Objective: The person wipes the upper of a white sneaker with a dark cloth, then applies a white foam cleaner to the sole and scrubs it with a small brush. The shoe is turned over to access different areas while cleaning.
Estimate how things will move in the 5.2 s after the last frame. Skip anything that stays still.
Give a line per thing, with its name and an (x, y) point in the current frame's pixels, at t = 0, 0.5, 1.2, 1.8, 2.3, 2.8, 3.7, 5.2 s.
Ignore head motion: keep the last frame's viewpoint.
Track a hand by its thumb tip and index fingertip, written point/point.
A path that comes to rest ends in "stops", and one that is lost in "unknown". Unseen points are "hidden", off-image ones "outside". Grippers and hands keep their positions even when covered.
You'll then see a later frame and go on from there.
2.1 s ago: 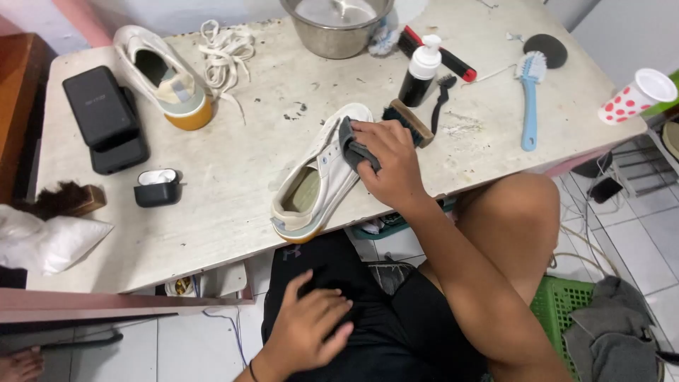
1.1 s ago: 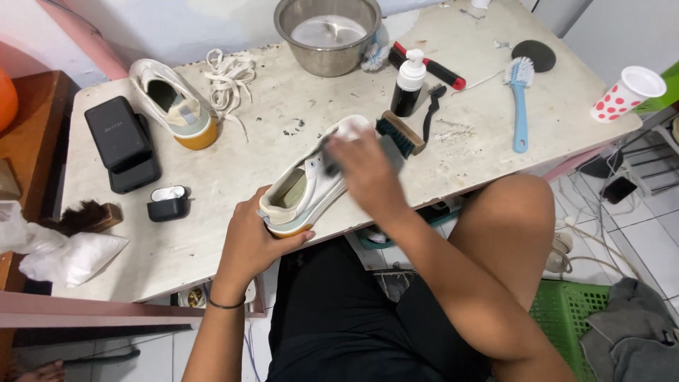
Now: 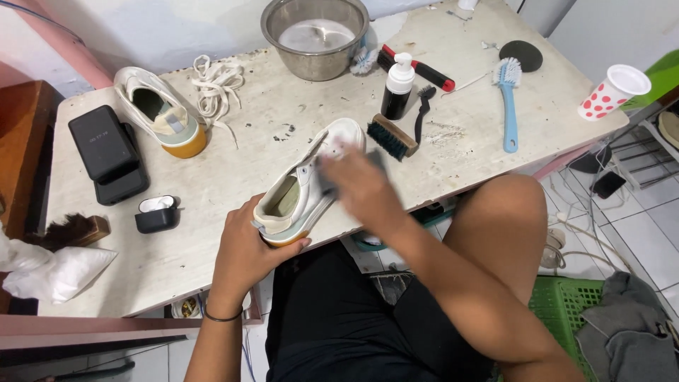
dark gray cloth: (345, 173) (350, 160) (339, 181) (342, 195) (324, 210) (312, 215) (347, 182) (324, 228)
left hand: (310, 243)/(278, 194) (313, 247)/(278, 191) (317, 245)/(279, 196) (318, 240)/(276, 202) (314, 239)/(272, 209) (296, 226)/(268, 245) (310, 243)/(277, 193) (299, 234)/(282, 212)
right hand: (333, 175)/(314, 163) (353, 165)/(345, 148) (333, 182)/(313, 172) (328, 196)/(316, 197) (305, 232)/(300, 217) (295, 226)/(283, 230) (335, 186)/(318, 187) (309, 230)/(298, 239)

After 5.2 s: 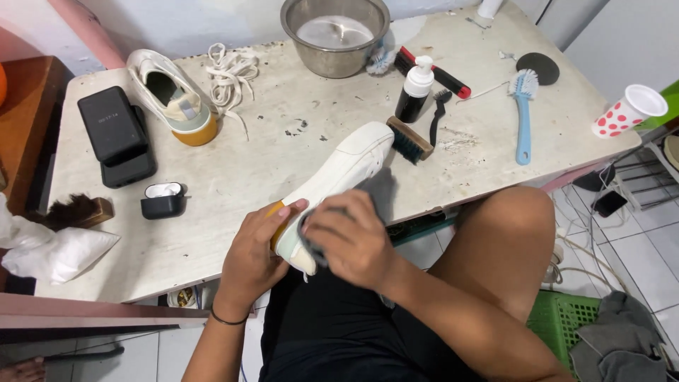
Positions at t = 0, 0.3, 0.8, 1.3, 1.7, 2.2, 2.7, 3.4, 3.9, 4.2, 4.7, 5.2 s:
white sneaker with yellow heel: (331, 186) (332, 185) (334, 178) (325, 171) (332, 193) (333, 180) (336, 176) (315, 174) (294, 170) (264, 174) (286, 185) (300, 189)
dark gray cloth: (334, 228) (338, 225) (330, 229) (306, 220) (354, 196) (324, 210) (329, 206) (447, 154) (425, 166) (364, 186) (407, 171) (407, 171)
left hand: (307, 232)/(293, 209) (309, 234)/(299, 210) (306, 233)/(299, 205) (301, 234)/(283, 219) (296, 234)/(295, 221) (298, 232)/(299, 221) (296, 232)/(298, 224) (297, 229)/(269, 189) (295, 222)/(251, 180) (259, 215)/(223, 180) (260, 231)/(229, 169) (272, 244)/(245, 187)
right hand: (319, 229)/(306, 237) (325, 217)/(313, 231) (317, 224)/(316, 228) (318, 242)/(304, 237) (358, 181)/(366, 181) (315, 245)/(320, 242) (306, 251)/(300, 252) (455, 127)/(447, 123) (412, 150)/(405, 149) (351, 204)/(354, 167) (348, 221)/(358, 150) (352, 206)/(369, 148)

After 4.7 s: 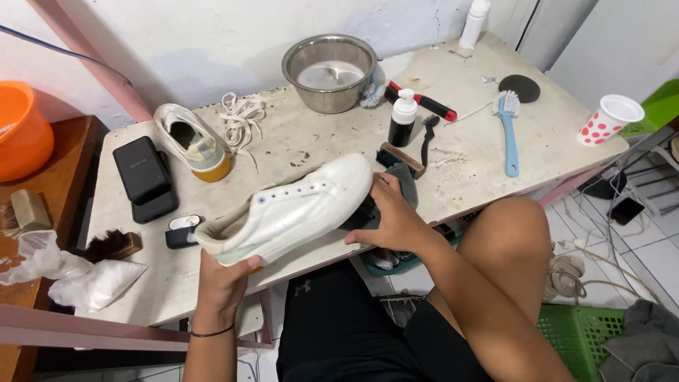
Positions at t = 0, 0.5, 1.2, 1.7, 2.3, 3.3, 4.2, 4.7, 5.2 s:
white sneaker with yellow heel: (289, 212) (301, 214) (306, 213) (326, 228) (313, 216) (325, 229) (319, 226) (315, 224) (307, 207)
left hand: (266, 254)/(238, 201) (278, 265)/(253, 216) (287, 257)/(249, 218) (295, 269)/(277, 253) (297, 271)/(264, 226) (281, 288)/(260, 239) (279, 287)/(258, 236) (278, 281)/(257, 231) (286, 254)/(253, 219)
right hand: (347, 241)/(352, 177) (349, 227)/(361, 174) (362, 241)/(360, 179) (407, 232)/(371, 161) (393, 227)/(363, 181) (391, 242)/(391, 217) (382, 237)/(381, 214) (377, 235)/(375, 206) (362, 204)/(353, 186)

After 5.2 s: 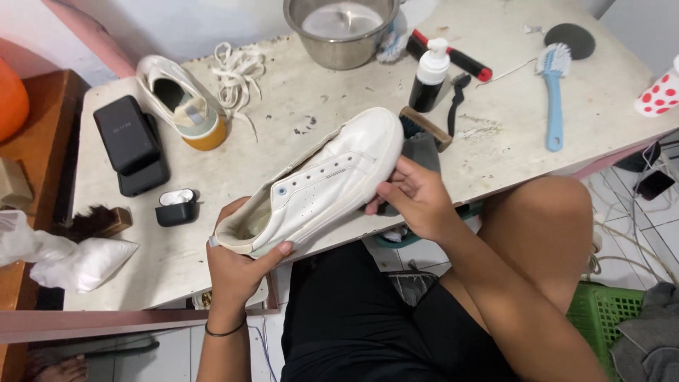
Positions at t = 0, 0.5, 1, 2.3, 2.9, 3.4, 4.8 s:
white sneaker with yellow heel: (313, 186) (319, 187) (327, 187) (335, 192) (339, 206) (342, 219) (346, 209)
left hand: (290, 241)/(251, 198) (292, 242)/(233, 191) (309, 245)/(254, 196) (306, 245)/(261, 200) (297, 249)/(256, 222) (291, 255)/(256, 245) (300, 246)/(278, 247)
right hand: (378, 184)/(368, 161) (359, 203)/(371, 155) (355, 192)/(377, 150) (387, 188)/(391, 152) (422, 202)/(397, 186) (443, 208)/(410, 183) (429, 179)/(414, 150)

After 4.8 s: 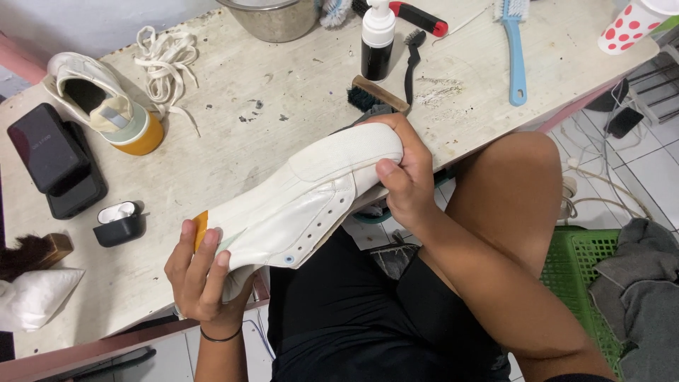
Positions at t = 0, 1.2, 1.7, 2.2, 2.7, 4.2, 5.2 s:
left hand: (254, 250)/(225, 258) (262, 255)/(230, 239) (267, 254)/(230, 237) (268, 249)/(235, 237) (269, 246)/(239, 235) (271, 252)/(239, 235) (260, 240)/(228, 226)
right hand: (379, 161)/(363, 128) (369, 133)/(357, 120) (392, 129)/(356, 110) (364, 137)/(354, 110) (350, 142)/(357, 124) (354, 143)/(360, 129) (373, 147)/(349, 127)

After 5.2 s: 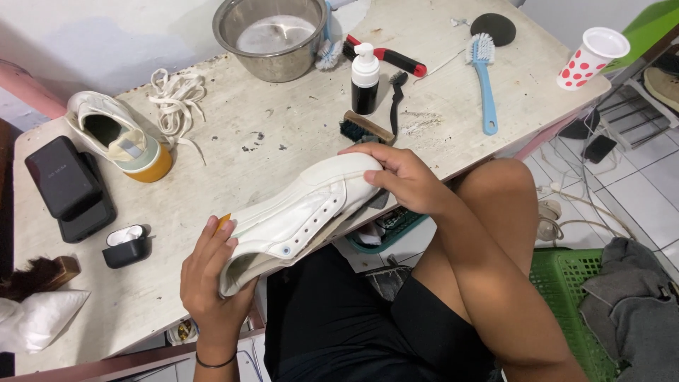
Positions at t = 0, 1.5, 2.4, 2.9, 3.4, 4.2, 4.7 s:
white sneaker with yellow heel: (297, 218) (296, 222) (301, 225) stops
right hand: (364, 172)/(343, 155) (333, 188)/(359, 178) (356, 195)/(344, 176) (343, 202)/(352, 186) (368, 199)/(343, 159) (367, 204)/(342, 166) (338, 199)/(349, 183)

